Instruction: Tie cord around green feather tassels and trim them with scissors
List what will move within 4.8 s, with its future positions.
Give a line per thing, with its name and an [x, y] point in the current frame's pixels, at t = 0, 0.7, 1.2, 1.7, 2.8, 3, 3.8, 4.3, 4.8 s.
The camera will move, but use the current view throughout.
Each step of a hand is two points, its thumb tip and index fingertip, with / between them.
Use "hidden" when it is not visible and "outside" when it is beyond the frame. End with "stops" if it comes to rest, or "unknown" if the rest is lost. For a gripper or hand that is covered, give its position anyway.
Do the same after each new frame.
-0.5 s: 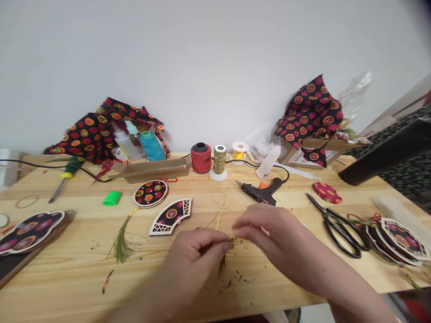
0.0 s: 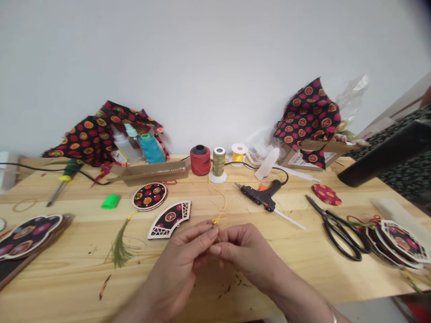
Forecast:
green tassel with yellow tie: [215, 230] [269, 243] [269, 243] [269, 243] [258, 228] [256, 226] [268, 224] [276, 222] [276, 222]
fan-shaped wooden ornament: [170, 219] [170, 219] [170, 219] [171, 217] [187, 216] stops
black hot glue gun: [261, 195] [261, 195] [254, 194] [259, 193] [278, 192] stops
left hand: [218, 230]/[221, 232] [174, 231]/[174, 225] [158, 238]/[145, 212] [170, 231]/[151, 208] [196, 257]/[203, 256] [202, 260]/[206, 258] [201, 257]/[205, 254] stops
right hand: [210, 250]/[215, 264] [278, 217]/[272, 218] [261, 202]/[255, 175] [264, 202]/[258, 174] [240, 218]/[249, 234] [253, 229]/[258, 230] [241, 210]/[237, 211] [224, 213]/[220, 214] [228, 195]/[229, 201]

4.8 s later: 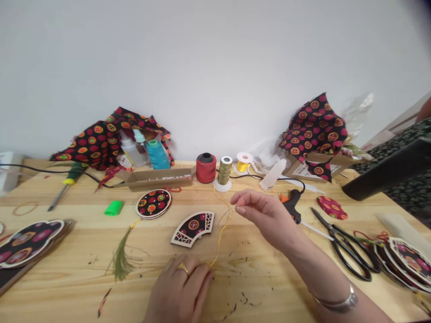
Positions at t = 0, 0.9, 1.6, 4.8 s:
red thread spool: [206, 168] [206, 168] [206, 168] [206, 289]
length of red thread: [226, 215] [212, 248] [202, 205] [200, 229]
left hand: [204, 274]/[211, 271] [205, 258]/[211, 262] [170, 208]/[175, 204] [190, 265]/[186, 222]
right hand: [237, 208]/[238, 214] [227, 252]/[198, 236] [234, 214]/[226, 217] [241, 197]/[233, 178]

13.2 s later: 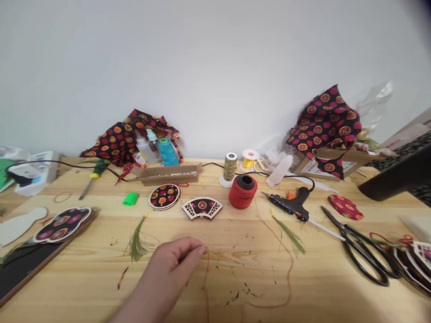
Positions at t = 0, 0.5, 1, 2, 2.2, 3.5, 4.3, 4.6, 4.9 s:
length of red thread: [207, 274] [211, 277] [223, 271] [223, 280] [221, 281] [228, 252] [249, 234] [250, 231] [251, 229]
left hand: [207, 248]/[208, 263] [211, 249]/[214, 265] [221, 271]/[221, 296] [199, 188]/[198, 192] [205, 153]/[197, 158] [212, 229]/[210, 240] [242, 252]/[243, 263] [242, 257]/[242, 266] [241, 260]/[240, 273]

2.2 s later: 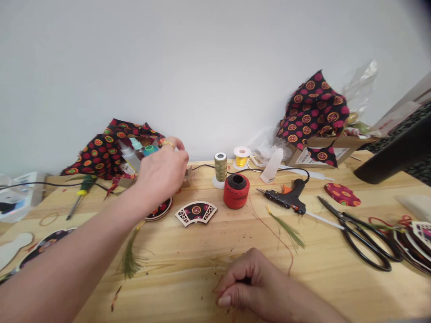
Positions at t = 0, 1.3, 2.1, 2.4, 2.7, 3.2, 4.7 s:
length of red thread: [217, 291] [222, 260] [242, 238] [243, 234] [244, 231] [245, 232] [241, 241]
left hand: [189, 157]/[184, 163] [204, 236]/[204, 247] [237, 258]/[239, 268] [236, 263]/[238, 272] [235, 266]/[236, 279] [229, 263]/[230, 273] [223, 261]/[225, 271]
right hand: [217, 305]/[214, 306] [240, 278]/[242, 284] [246, 206]/[251, 214] [252, 199]/[255, 205] [253, 199]/[256, 207] [264, 199]/[271, 211] [263, 219]/[263, 223]

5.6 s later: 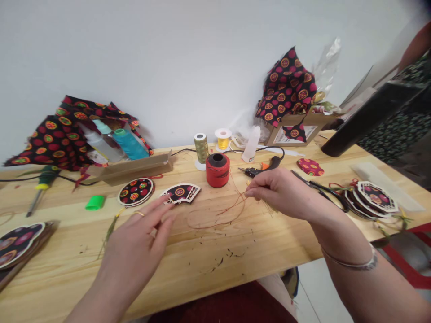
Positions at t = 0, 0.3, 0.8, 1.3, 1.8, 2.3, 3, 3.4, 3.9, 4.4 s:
length of red thread: [221, 218] [223, 223] [210, 212] [207, 216] [204, 211] [202, 215] [215, 213] [218, 209] [199, 229] [209, 229]
left hand: [179, 220]/[180, 207] [218, 219]/[223, 198] [204, 216]/[208, 225] [205, 222]/[210, 230] [202, 221]/[203, 237] [202, 221]/[200, 244] [203, 230]/[206, 243] [189, 234]/[193, 240] [160, 226]/[168, 205] [212, 232]/[218, 228]
right hand: [247, 192]/[250, 201] [226, 208]/[231, 220] [222, 191]/[224, 203] [207, 207]/[210, 215] [216, 189]/[211, 203] [201, 224]/[196, 220] [226, 195]/[229, 200] [247, 178]/[251, 184] [212, 217]/[216, 219] [204, 225]/[209, 229]

